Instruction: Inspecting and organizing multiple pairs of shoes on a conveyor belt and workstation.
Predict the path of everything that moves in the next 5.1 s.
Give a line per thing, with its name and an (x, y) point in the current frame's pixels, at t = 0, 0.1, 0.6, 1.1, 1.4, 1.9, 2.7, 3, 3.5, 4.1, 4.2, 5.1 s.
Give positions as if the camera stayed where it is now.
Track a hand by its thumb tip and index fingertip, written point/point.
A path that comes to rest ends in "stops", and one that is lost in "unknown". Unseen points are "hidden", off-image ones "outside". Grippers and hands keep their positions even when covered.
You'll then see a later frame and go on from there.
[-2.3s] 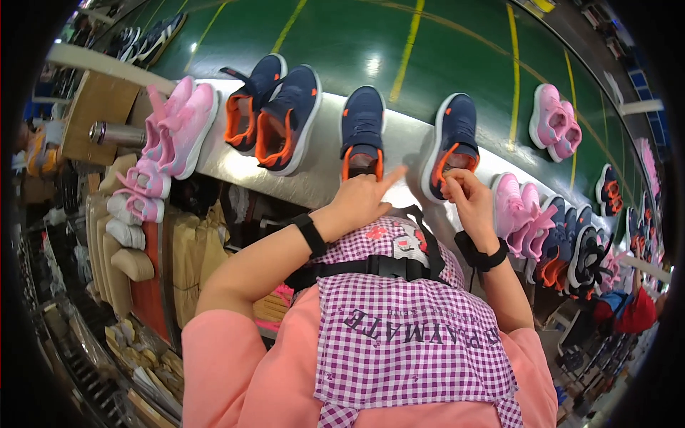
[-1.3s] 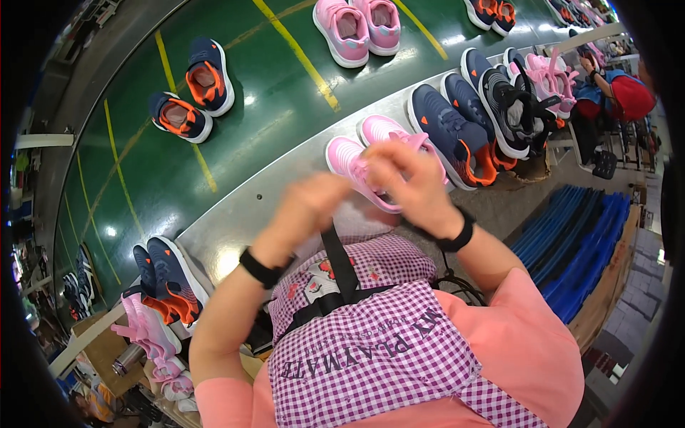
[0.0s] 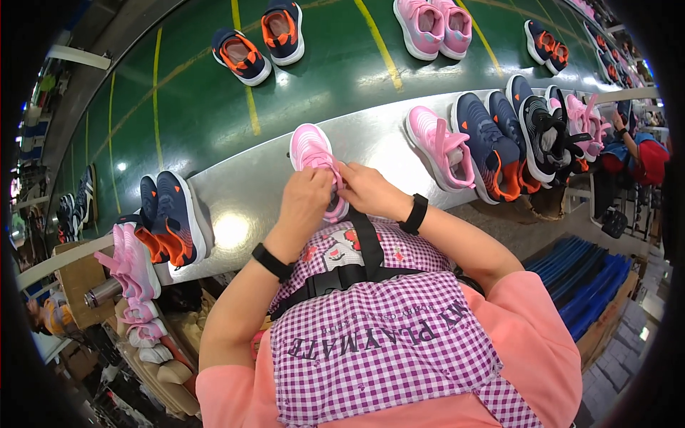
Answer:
pink strap sneaker: (317, 169) (317, 171) (321, 168) (330, 166) (331, 166) (327, 169) (315, 175) (316, 173) (266, 166) stops
pink strap sneaker: (440, 148) (440, 148) (440, 148) (440, 148) (440, 148) (440, 148) (440, 148) (436, 145) (335, 155) (333, 156) (336, 159) (336, 162)
left hand: (323, 188)/(331, 172) (325, 190)/(332, 174) (312, 143)/(311, 153) (321, 164)/(321, 174) (326, 173)/(325, 183) (332, 184)/(330, 197) (308, 193)/(296, 169) (317, 187)/(326, 164) (338, 179)/(352, 158) (347, 166)/(350, 155) (344, 169)/(348, 157) (343, 192)/(351, 172)
right hand: (341, 186)/(334, 165) (339, 189)/(334, 165) (313, 214)/(327, 204) (332, 203)/(344, 204) (338, 200)/(353, 206) (337, 204)/(353, 209) (429, 158)/(434, 155) (456, 158)/(463, 147) (357, 181)/(360, 150) (355, 180)/(356, 154) (356, 178)/(357, 156) (329, 129)/(329, 118)

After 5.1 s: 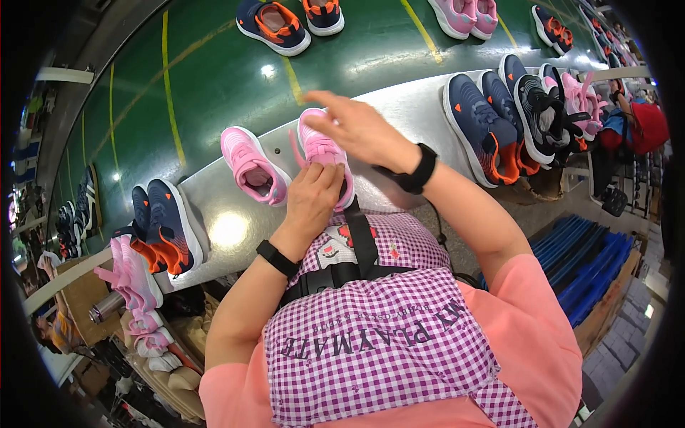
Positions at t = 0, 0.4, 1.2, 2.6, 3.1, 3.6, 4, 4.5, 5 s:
pink strap sneaker: (254, 166) (254, 166) (254, 166) (244, 64) stops
pink strap sneaker: (324, 156) (327, 154) (332, 157) (280, 44) stops
black strap sneaker: (536, 118) (536, 118) (536, 118) (536, 118) (508, 92) (270, 179) (257, 183) stops
black strap sneaker: (559, 107) (559, 107) (559, 107) (569, 135) (549, 101) (315, 150) (317, 150) (319, 152) (312, 155)
left hand: (334, 187)/(342, 165) (333, 188)/(340, 169) (330, 184)/(339, 170) (238, 101)/(225, 71) (298, 181)/(298, 163) (277, 230)/(279, 215) (319, 154)/(320, 134) (322, 160)/(319, 149) (317, 183)/(321, 160)
right hand: (314, 123)/(314, 111) (346, 145)/(342, 141) (341, 167)/(347, 175) (556, 174)/(567, 146) (531, 136)/(529, 123) (322, 201)/(313, 192) (333, 169)/(331, 144) (338, 168)/(335, 147) (341, 180)/(335, 151)

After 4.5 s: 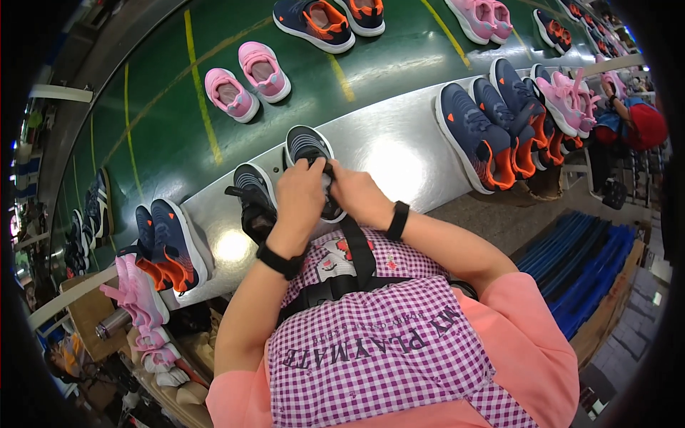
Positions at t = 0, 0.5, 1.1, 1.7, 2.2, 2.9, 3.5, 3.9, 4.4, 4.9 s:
black strap sneaker: (255, 201) (255, 201) (255, 201) (255, 201) (255, 201) (261, 207) (240, 213) (244, 211) (246, 212) (245, 206)
left hand: (317, 178)/(314, 168) (314, 201)/(317, 178) (318, 204)/(323, 183) (315, 203)/(321, 184) (313, 203)/(321, 186) (263, 227)/(245, 215) (243, 218)/(235, 202) (247, 221)/(248, 205) (262, 228)/(261, 211) (233, 193)/(238, 188)
right hand: (334, 185)/(331, 164) (338, 196)/(330, 169) (279, 159)/(289, 161) (312, 157)/(309, 159) (333, 175)/(338, 173) (319, 186)/(318, 184) (261, 215)/(263, 206) (265, 208)/(271, 205) (272, 211)/(264, 194) (255, 247)/(270, 235)

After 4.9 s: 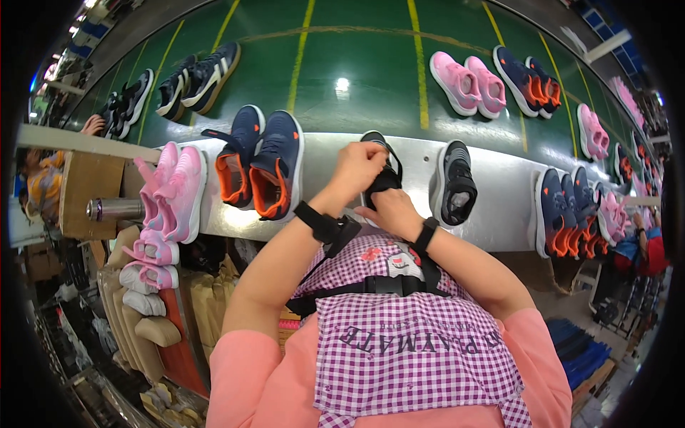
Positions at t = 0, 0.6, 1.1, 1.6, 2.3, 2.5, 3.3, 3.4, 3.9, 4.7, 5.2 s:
black strap sneaker: (380, 171) (381, 178) (384, 178) (382, 179) (388, 178) (387, 177) (366, 177) (363, 178) (365, 110) (387, 83) (387, 83)
black strap sneaker: (454, 183) (454, 183) (454, 183) (454, 183) (454, 183) (454, 183) (451, 185) (439, 184) (403, 117) (418, 76) (418, 76)
navy and orange strap sneaker: (239, 155) (239, 155) (239, 155) (239, 155) (239, 155) (239, 155) (239, 155) (239, 155) (239, 155) (271, 150) (333, 141)
navy and orange strap sneaker: (276, 165) (276, 165) (276, 165) (276, 165) (276, 165) (276, 165) (276, 165) (276, 165) (276, 165) (317, 157) (381, 159)
left hand: (387, 153)/(383, 153) (383, 163)/(382, 166) (379, 177)/(377, 179) (382, 185)/(379, 187) (376, 171)/(378, 176) (392, 181)/(379, 179) (401, 230)/(414, 197) (403, 228)/(425, 196) (399, 160)/(395, 140) (300, 183)/(290, 182) (276, 103)/(266, 88)
right hand: (361, 212)/(378, 209) (374, 208)/(386, 211) (380, 206)/(393, 212) (384, 208)/(399, 213) (387, 206)/(402, 213) (388, 207)/(403, 213) (476, 180)/(468, 169) (468, 178)/(447, 174) (441, 164)/(426, 164) (371, 188)/(370, 166) (373, 198)/(397, 159)

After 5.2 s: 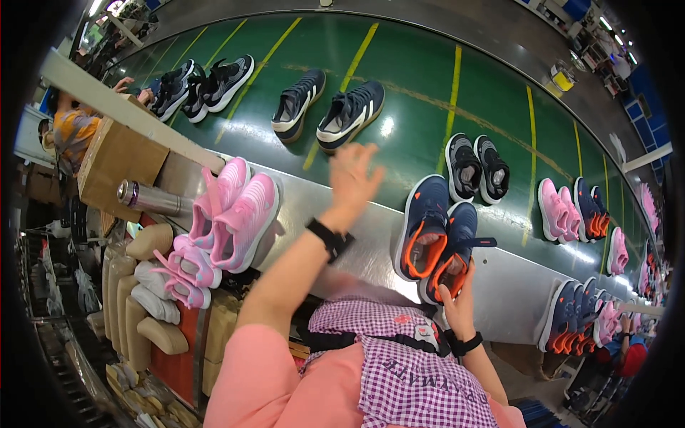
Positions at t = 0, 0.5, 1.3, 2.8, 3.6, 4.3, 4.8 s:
navy and orange strap sneaker: (453, 251) (453, 253) (450, 250) (472, 275) (473, 276) (467, 272) (462, 271)
pair of dark white-striped sneakers: (327, 111) (330, 105) (324, 213) (319, 232) stops
left hand: (382, 172)/(377, 151) (325, 139)/(312, 125) (322, 262)/(301, 255) (449, 286)/(462, 274) (457, 292)/(474, 281) (452, 289)/(466, 280) (453, 283)/(462, 280)
right hand: (442, 289)/(470, 258) (448, 289)/(473, 265) (452, 278)/(468, 258) (469, 292)/(481, 272) (491, 247)/(481, 248) (470, 274)/(467, 276) (472, 273)/(458, 283)

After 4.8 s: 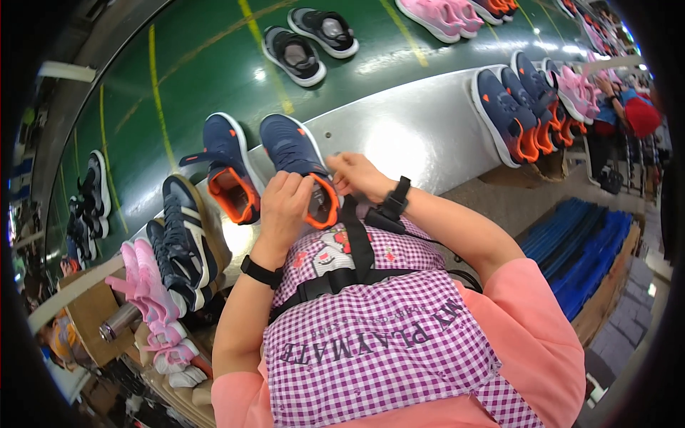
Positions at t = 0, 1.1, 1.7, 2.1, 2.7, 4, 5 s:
navy and orange strap sneaker: (231, 168) (260, 178) (268, 185) (269, 184) (269, 185) (278, 175) (237, 103)
navy and orange strap sneaker: (301, 169) (343, 133) (343, 133) (343, 133) (343, 133) (343, 133) (283, 81)
left hand: (303, 187)/(306, 178) (268, 182)/(250, 167) (279, 198)/(281, 189) (288, 205)/(286, 183) (239, 165)/(240, 162) (261, 192)/(261, 196) (297, 136)/(277, 113)
right hand: (327, 157)/(332, 174) (280, 186)/(278, 166) (301, 193)/(294, 176) (302, 199)/(291, 168) (276, 228)/(291, 218) (288, 223)/(299, 211) (368, 167)/(363, 163)

